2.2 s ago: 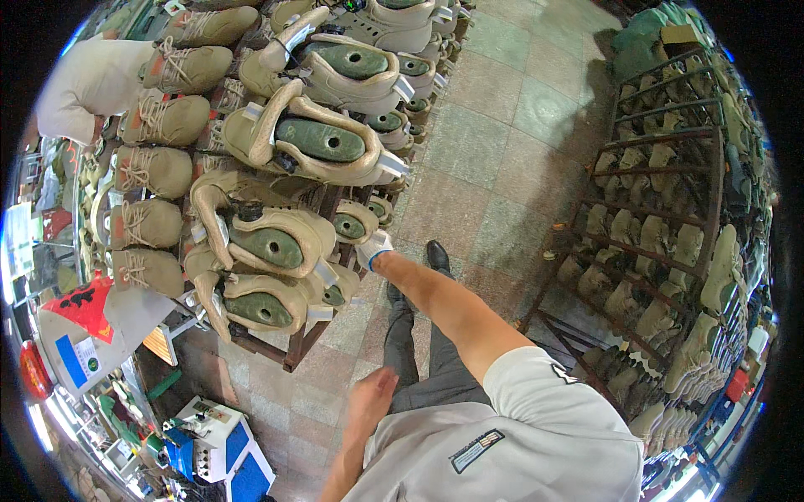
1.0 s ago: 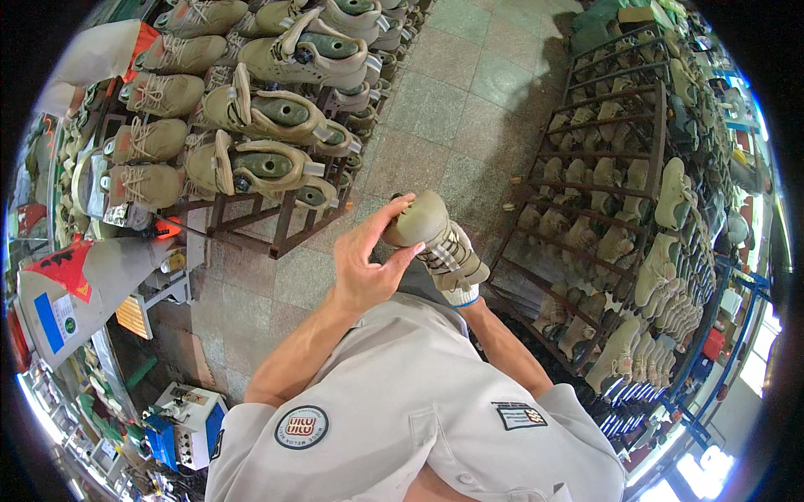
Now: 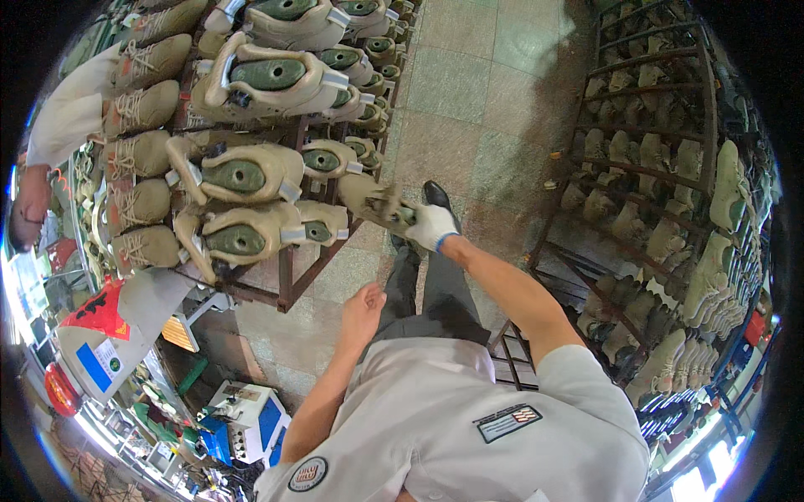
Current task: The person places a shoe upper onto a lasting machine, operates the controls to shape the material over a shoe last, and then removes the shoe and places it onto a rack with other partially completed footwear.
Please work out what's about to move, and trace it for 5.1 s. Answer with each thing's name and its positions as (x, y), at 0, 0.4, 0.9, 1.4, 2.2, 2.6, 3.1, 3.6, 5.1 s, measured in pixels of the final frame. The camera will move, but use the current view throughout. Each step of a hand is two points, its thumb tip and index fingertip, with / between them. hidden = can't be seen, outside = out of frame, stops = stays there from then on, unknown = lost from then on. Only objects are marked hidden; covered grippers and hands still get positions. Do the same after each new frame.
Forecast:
khaki lace-up shoe on a green last: (376, 203) (342, 194) stops
khaki lace-up shoe on a green last: (359, 149) (359, 149) (350, 141) (449, 225) (425, 206) (353, 155) (366, 124) stops
khaki lace-up shoe on a green last: hidden hidden hidden hidden hidden hidden (371, 157) (371, 155) (443, 202)
left hand: (382, 295)/(375, 286) (379, 306)/(376, 298) (392, 293)/(388, 286) (410, 233)/(384, 208) (403, 244)/(385, 227) (400, 291)/(396, 284) (391, 298)/(388, 294) (403, 292)/(402, 288) (412, 255)/(403, 244)
right hand: (410, 229)/(416, 214) (344, 203)/(346, 193) (353, 156)/(356, 145) (471, 262)/(470, 237) (446, 245)/(452, 225) (355, 170)/(357, 156) (381, 179)/(385, 158) (376, 162)/(380, 153) (463, 246)/(472, 229)

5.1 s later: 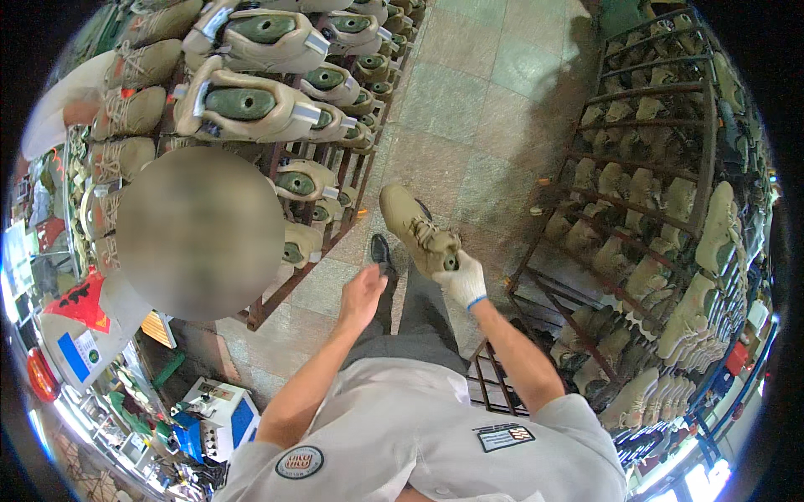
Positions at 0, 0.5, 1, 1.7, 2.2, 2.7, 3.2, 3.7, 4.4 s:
khaki lace-up shoe on a green last: (418, 230) (353, 178) hidden hidden hidden hidden hidden hidden hidden
left hand: (384, 280)/(377, 268) (361, 336)/(361, 334) (374, 314)/(369, 308) (449, 196)/(445, 188) (465, 72)/(457, 74) (443, 56)/(436, 61) outside outside (441, 71)/(430, 76)
right hand: (436, 273)/(448, 256) (356, 184)/(361, 175) (383, 205)/(387, 185) (432, 51)/(450, 26) outside (450, 6)/outside (557, 20)/(549, 0) (550, 21)/(539, 0) outside

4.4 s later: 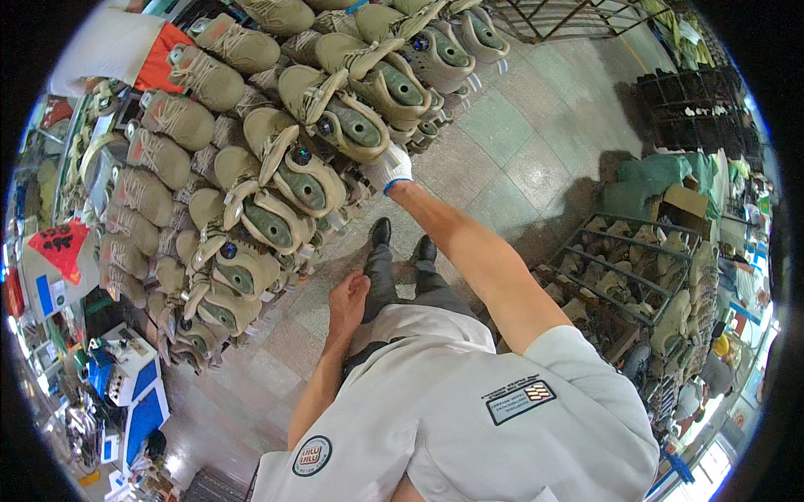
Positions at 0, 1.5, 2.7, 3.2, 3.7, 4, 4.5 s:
khaki lace-up shoe on a green last: hidden (485, 241) (379, 149) hidden hidden hidden hidden
left hand: (366, 281)/(361, 273) (482, 226)/(468, 192) (357, 282)/(355, 278) (378, 254)/(377, 257) (465, 229)/(455, 230) (471, 235)/(461, 234) (433, 235)/(424, 235)
right hand: (364, 163)/(369, 148) (504, 276)/(500, 256) (382, 136)/(386, 127) (458, 242)/(474, 230) (458, 322)/(458, 325) (449, 308)/(446, 310) (450, 299)/(453, 299)

